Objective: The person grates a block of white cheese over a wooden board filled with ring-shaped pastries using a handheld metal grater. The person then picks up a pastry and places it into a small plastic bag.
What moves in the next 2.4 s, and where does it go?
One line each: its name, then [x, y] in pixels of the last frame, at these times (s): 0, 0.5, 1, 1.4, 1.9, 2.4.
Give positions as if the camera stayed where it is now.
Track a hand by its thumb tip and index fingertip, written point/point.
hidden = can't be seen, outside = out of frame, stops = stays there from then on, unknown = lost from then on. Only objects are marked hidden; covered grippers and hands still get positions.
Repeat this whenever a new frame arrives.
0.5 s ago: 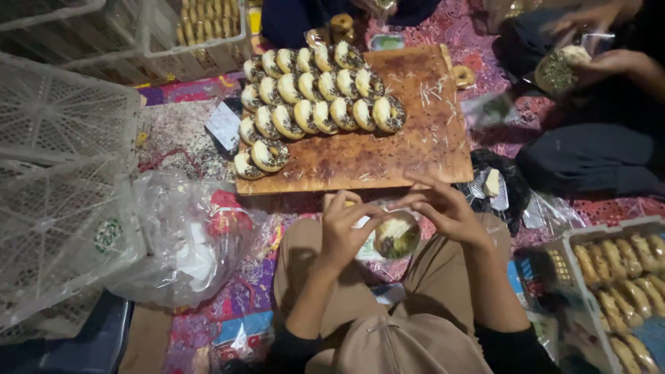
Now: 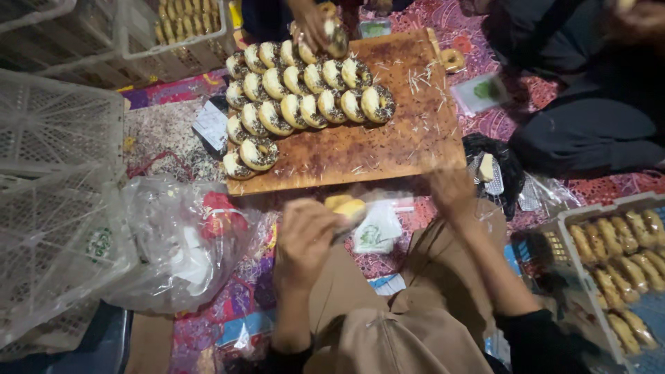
ring pastry in clear plastic bag: [345, 211] [313, 244] [339, 211] [341, 219] [463, 291] [589, 280]
small stack of bagged ring pastries: hidden [338, 215] [377, 228] [414, 241] [471, 261] [631, 264]
left hand: [338, 216]/[337, 210] [296, 248]/[293, 253] [330, 201]/[316, 201] [346, 206]/[339, 207] [453, 313]/[449, 239] [542, 279]/[535, 221]
right hand: [405, 201]/[402, 180] [339, 238]/[338, 245] [344, 209]/[359, 207] [343, 217]/[343, 216] [459, 302]/[478, 252] [587, 294]/[622, 267]

